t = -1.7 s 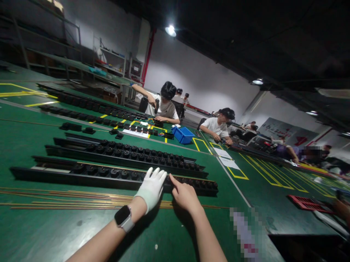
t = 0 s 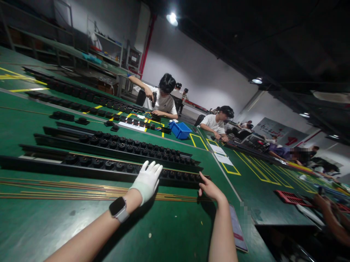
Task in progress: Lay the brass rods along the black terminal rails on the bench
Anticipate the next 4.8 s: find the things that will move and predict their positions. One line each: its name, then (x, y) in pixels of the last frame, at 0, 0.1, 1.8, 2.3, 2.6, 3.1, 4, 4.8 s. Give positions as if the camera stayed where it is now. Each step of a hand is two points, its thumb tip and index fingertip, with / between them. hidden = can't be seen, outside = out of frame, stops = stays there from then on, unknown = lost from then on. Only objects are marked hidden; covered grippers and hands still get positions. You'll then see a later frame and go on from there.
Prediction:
thin brass rod: hidden hidden hidden hidden (121, 195) (132, 174) (138, 165) (142, 166)
left hand: (158, 178)/(164, 168) (158, 178)/(164, 168) (127, 188)/(131, 185) (110, 192)/(110, 193) (110, 193)/(109, 194) (115, 175)/(118, 173) (116, 166)/(124, 158) (116, 166)/(123, 158)
right hand: (201, 184)/(202, 172) (202, 183)/(203, 173) (156, 192)/(155, 191) (127, 195)/(131, 194) (127, 194)/(131, 195) (130, 179)/(126, 176) (134, 169)/(126, 166) (129, 174)/(140, 160)

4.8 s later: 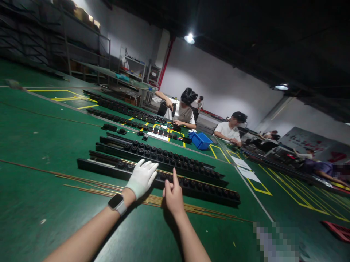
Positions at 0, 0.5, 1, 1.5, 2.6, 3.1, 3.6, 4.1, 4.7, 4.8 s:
left hand: (156, 173)/(159, 166) (155, 173)/(159, 166) (155, 173)/(159, 166) (156, 173)/(159, 166) (159, 177)/(164, 169) (153, 170)/(156, 160) (145, 164)/(146, 155) (140, 163)/(139, 154) (146, 167)/(148, 159) (146, 167)/(148, 160)
right hand: (167, 181)/(174, 169) (170, 183)/(181, 174) (170, 184)/(181, 174) (167, 184)/(178, 172) (164, 185)/(160, 170) (164, 185)/(161, 170) (165, 186)/(161, 170) (164, 186)/(160, 170) (163, 186)/(160, 170) (160, 185)/(159, 168)

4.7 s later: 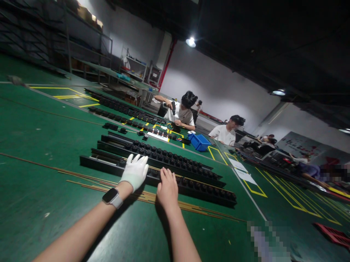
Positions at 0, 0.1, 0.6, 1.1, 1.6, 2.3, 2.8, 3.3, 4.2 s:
right hand: (163, 184)/(161, 169) (160, 183)/(159, 167) (156, 184)/(155, 166) (163, 186)/(160, 167) (169, 189)/(164, 169) (179, 190)/(176, 168) (170, 191)/(179, 174) (168, 193)/(178, 174) (167, 188)/(168, 170)

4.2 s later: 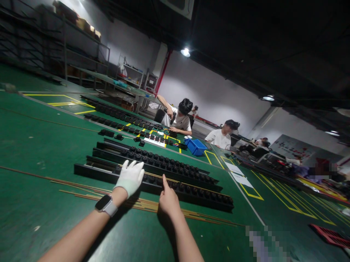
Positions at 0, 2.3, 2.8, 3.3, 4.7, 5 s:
thin brass rod: (170, 180) (165, 179) (160, 176) (159, 176) (165, 178) (165, 178)
left hand: (142, 170)/(144, 164) (138, 169)/(139, 163) (139, 169)/(139, 163) (139, 169)/(139, 164) (158, 172)/(160, 164) (168, 200)/(169, 194)

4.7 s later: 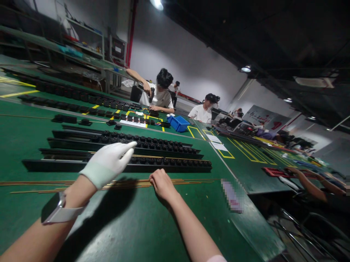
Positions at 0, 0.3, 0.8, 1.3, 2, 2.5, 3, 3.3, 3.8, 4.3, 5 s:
thin brass rod: hidden (153, 180) (157, 175) (198, 161) (186, 147) (158, 158) (156, 158) stops
left hand: (133, 152)/(137, 144) (151, 176)/(152, 170) (143, 177)/(137, 182) (183, 186)/(182, 194) (156, 154)/(160, 149) (163, 162)/(167, 155) (162, 165)/(167, 158) stops
right hand: (152, 180)/(150, 181) (156, 177)/(153, 177) (193, 170)/(194, 166) (191, 176)/(187, 171) (203, 155)/(200, 154) (195, 161)/(190, 160) (194, 162)/(188, 160) (193, 160)/(188, 155) unknown

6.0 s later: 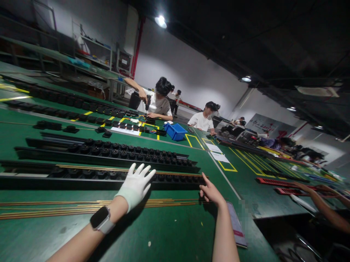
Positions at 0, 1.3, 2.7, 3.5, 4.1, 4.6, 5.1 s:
right hand: (200, 184)/(204, 173) (203, 175)/(206, 172) (173, 176)/(173, 169) (159, 183)/(158, 169) (172, 187)/(167, 168) (185, 186)/(177, 168) (196, 185)/(189, 168)

